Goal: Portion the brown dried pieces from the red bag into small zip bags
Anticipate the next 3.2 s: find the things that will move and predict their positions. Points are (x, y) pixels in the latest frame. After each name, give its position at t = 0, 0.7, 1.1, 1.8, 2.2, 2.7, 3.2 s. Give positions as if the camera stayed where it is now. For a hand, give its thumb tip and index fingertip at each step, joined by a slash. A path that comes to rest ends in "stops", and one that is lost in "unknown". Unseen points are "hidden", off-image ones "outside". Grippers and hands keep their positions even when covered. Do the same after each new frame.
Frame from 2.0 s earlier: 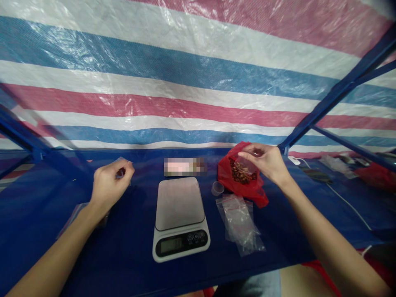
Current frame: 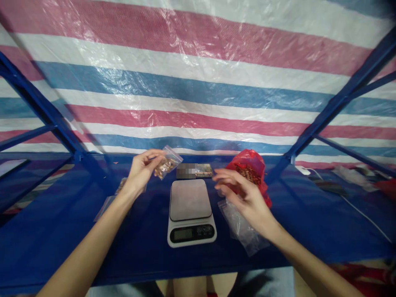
small clear zip bag: (167, 163) (195, 153) (200, 156) (199, 155) (199, 155) (198, 156) (197, 148)
left hand: (164, 155)/(165, 155) (205, 138)/(198, 156) (209, 157)/(204, 164) (204, 154)/(203, 160) (202, 153)/(199, 159) (195, 153)/(188, 160) (193, 142)/(186, 152)
right hand: (221, 186)/(216, 173) (198, 146)/(197, 148) (195, 150)/(202, 155) (195, 150)/(199, 153) (197, 148)/(201, 153) (202, 152)/(209, 153) (206, 142)/(196, 152)

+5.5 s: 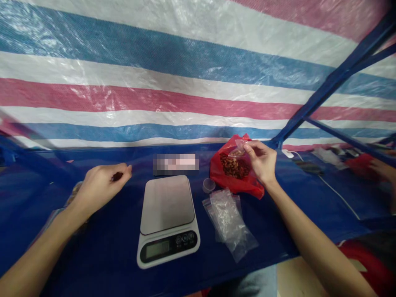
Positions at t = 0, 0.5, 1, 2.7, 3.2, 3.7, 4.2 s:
small clear zip bag: (238, 153) (243, 154) (244, 159) (221, 214) stops
small clear zip bag: hidden hidden hidden (104, 190) (103, 188) (110, 188) (120, 185)
right hand: (243, 145)/(244, 149) (248, 147)/(248, 152) (246, 148)/(246, 153) (222, 201)/(233, 215) (218, 197)/(230, 211) (217, 199)/(232, 211) (229, 196)/(236, 214)

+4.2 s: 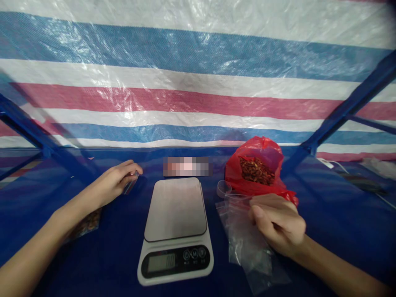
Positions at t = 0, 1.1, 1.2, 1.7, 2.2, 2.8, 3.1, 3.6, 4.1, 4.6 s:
small clear zip bag: (129, 183) (168, 132) (170, 127) (191, 122) (188, 131) (189, 137) (188, 136) (185, 135) (181, 142) (184, 141)
left hand: (137, 173)/(141, 176) (180, 111)/(177, 95) (180, 105)/(179, 89) (205, 123)/(195, 136) (206, 132)/(198, 140) (193, 140)/(193, 145) (194, 136)/(193, 143) (188, 135)/(185, 147) (177, 148)/(178, 156) (177, 142)/(166, 150)
right hand: (251, 205)/(262, 230) (165, 122)/(176, 132) (166, 117)/(180, 129) (181, 102)/(198, 120) (174, 115)/(197, 129) (172, 120)/(197, 135) (175, 115)/(194, 133) (179, 128)/(186, 137) (183, 141)/(183, 147) (187, 139)/(192, 143)

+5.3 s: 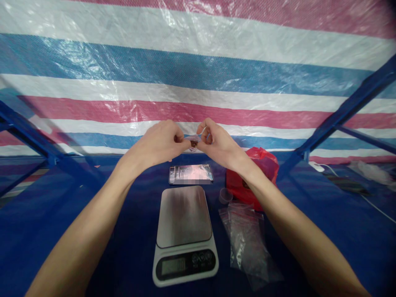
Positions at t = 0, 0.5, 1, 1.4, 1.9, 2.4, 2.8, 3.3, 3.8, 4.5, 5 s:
small clear zip bag: (192, 144) (189, 139) (196, 141) (204, 145) (252, 121) (273, 166) (262, 169) (260, 167) (263, 164) (263, 166) (261, 170)
left hand: (189, 144)/(176, 155) (184, 138)/(168, 145) (187, 135)/(184, 153) (203, 142)/(196, 163) (197, 109)/(195, 166) (147, 180)/(145, 193) (144, 177)/(144, 190) (139, 176)/(141, 187) (135, 174)/(137, 185) stops
right hand: (196, 145)/(197, 136) (191, 136)/(201, 143) (195, 125)/(189, 142) (196, 129)/(195, 141) (230, 114)/(237, 129) (282, 144)/(289, 161) (257, 147)/(265, 156) (254, 162)/(256, 160) (260, 161)/(270, 159) (257, 162)/(259, 157) (256, 166)/(251, 166)

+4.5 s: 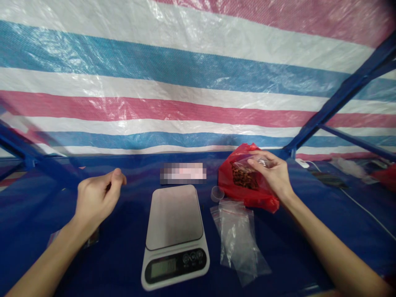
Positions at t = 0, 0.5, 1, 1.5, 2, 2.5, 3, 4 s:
small clear zip bag: (252, 163) (251, 167) (258, 160) (256, 163) (268, 168) (230, 226) (232, 239) (237, 244)
left hand: (121, 175)/(124, 187) (121, 174)/(124, 186) (126, 175)/(129, 187) (127, 175)/(129, 188) (128, 176)/(130, 188) (128, 178)/(130, 192) (138, 181)/(138, 197) (146, 188)/(144, 204)
right hand: (247, 160)/(249, 155) (246, 163)/(242, 164) (251, 158)/(248, 159) (255, 156)/(255, 157) (261, 167)/(256, 164) (231, 236)/(214, 233) (251, 284)/(213, 233) (250, 235)/(245, 242)

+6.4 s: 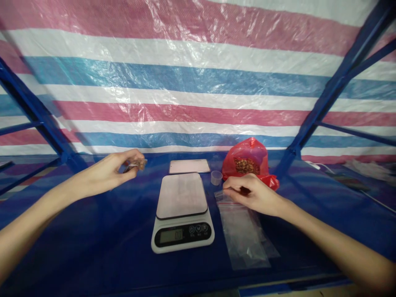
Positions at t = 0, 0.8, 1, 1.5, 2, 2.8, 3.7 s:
right hand: (224, 193)/(227, 196) (194, 131)/(194, 131) (197, 128)/(196, 126) (198, 132)/(200, 128) (194, 130)/(196, 128) (184, 131)/(186, 141) (185, 129)/(188, 137)

